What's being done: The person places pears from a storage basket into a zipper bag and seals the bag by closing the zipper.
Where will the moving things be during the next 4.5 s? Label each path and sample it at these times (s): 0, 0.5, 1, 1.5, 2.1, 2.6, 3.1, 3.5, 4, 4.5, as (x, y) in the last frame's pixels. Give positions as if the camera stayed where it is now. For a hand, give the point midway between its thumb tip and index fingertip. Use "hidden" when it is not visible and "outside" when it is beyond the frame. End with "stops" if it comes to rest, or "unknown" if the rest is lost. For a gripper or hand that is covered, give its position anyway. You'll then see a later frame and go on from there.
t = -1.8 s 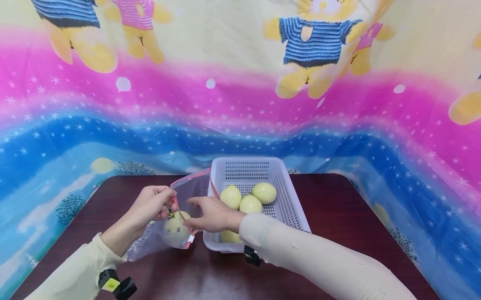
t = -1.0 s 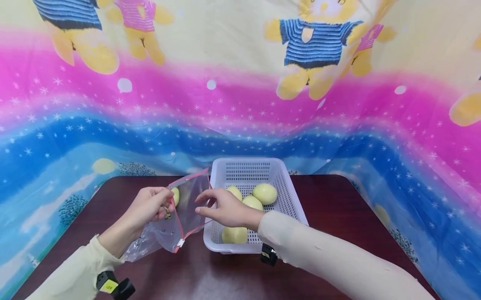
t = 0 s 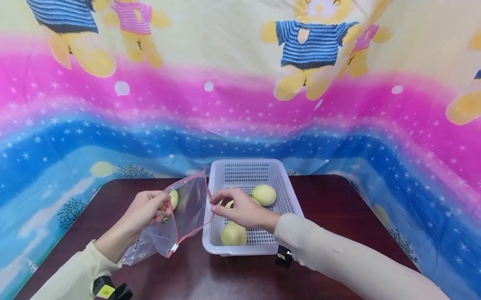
right hand: (213, 208) (220, 207) (230, 201) (238, 195) (240, 189) (239, 191) (241, 195) (242, 196) (245, 197) (248, 202)

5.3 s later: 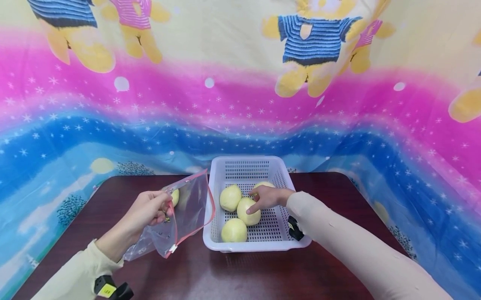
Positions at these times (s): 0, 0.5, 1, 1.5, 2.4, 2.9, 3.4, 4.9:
yellow pear: (249, 211) (248, 213) (248, 215) (250, 214) (249, 198) (248, 196) (249, 194) (238, 194)
right hand: (249, 204) (247, 211) (250, 214) (251, 211) (248, 194) (248, 191) (250, 188) (238, 189)

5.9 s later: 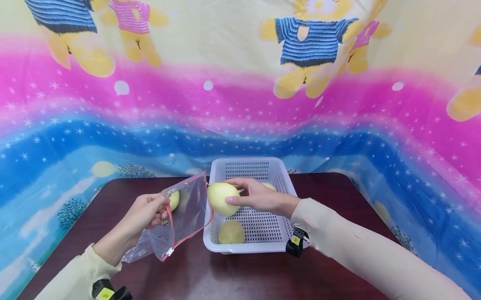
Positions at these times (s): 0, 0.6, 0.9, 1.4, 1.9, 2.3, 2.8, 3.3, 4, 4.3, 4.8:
yellow pear: (224, 199) (215, 203) (210, 206) (204, 205) (200, 210) (198, 210) (194, 211) (189, 213) (188, 217) (185, 220) (183, 224)
right hand: (225, 194) (216, 199) (211, 200) (205, 200) (202, 204) (199, 206) (193, 207) (188, 211) (187, 217) (185, 219) (183, 222)

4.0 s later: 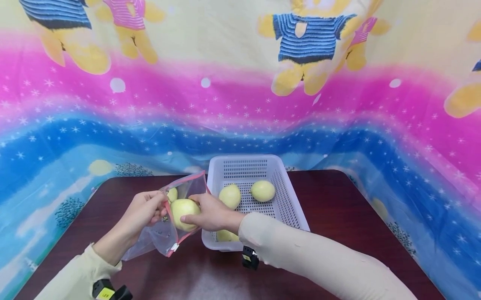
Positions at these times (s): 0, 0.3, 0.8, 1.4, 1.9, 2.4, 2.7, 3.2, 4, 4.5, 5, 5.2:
yellow pear: (186, 215) (183, 218) (181, 222) (165, 227) stops
right hand: (185, 215) (183, 217) (181, 220) (180, 224) (185, 220) (191, 212) (196, 211) (202, 209) (211, 205) (215, 206) (220, 203) (221, 203)

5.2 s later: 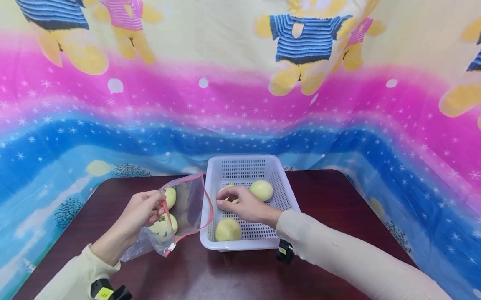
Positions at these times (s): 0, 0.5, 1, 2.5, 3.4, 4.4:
right hand: (219, 203) (222, 198) (227, 193) (237, 177) (245, 173) (251, 179)

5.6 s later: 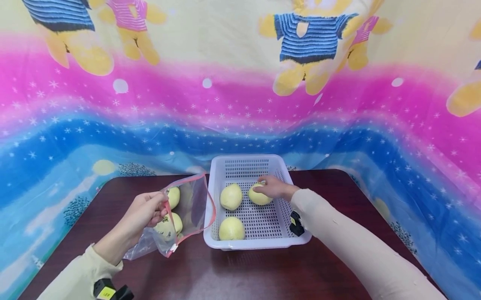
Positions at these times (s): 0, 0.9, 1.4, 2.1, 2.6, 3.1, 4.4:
yellow pear: (260, 194) (259, 200) (256, 203) (254, 207) (253, 203) (252, 199) (248, 192)
right hand: (258, 184) (261, 195) (261, 200) (259, 206) (257, 201) (254, 198) (251, 190)

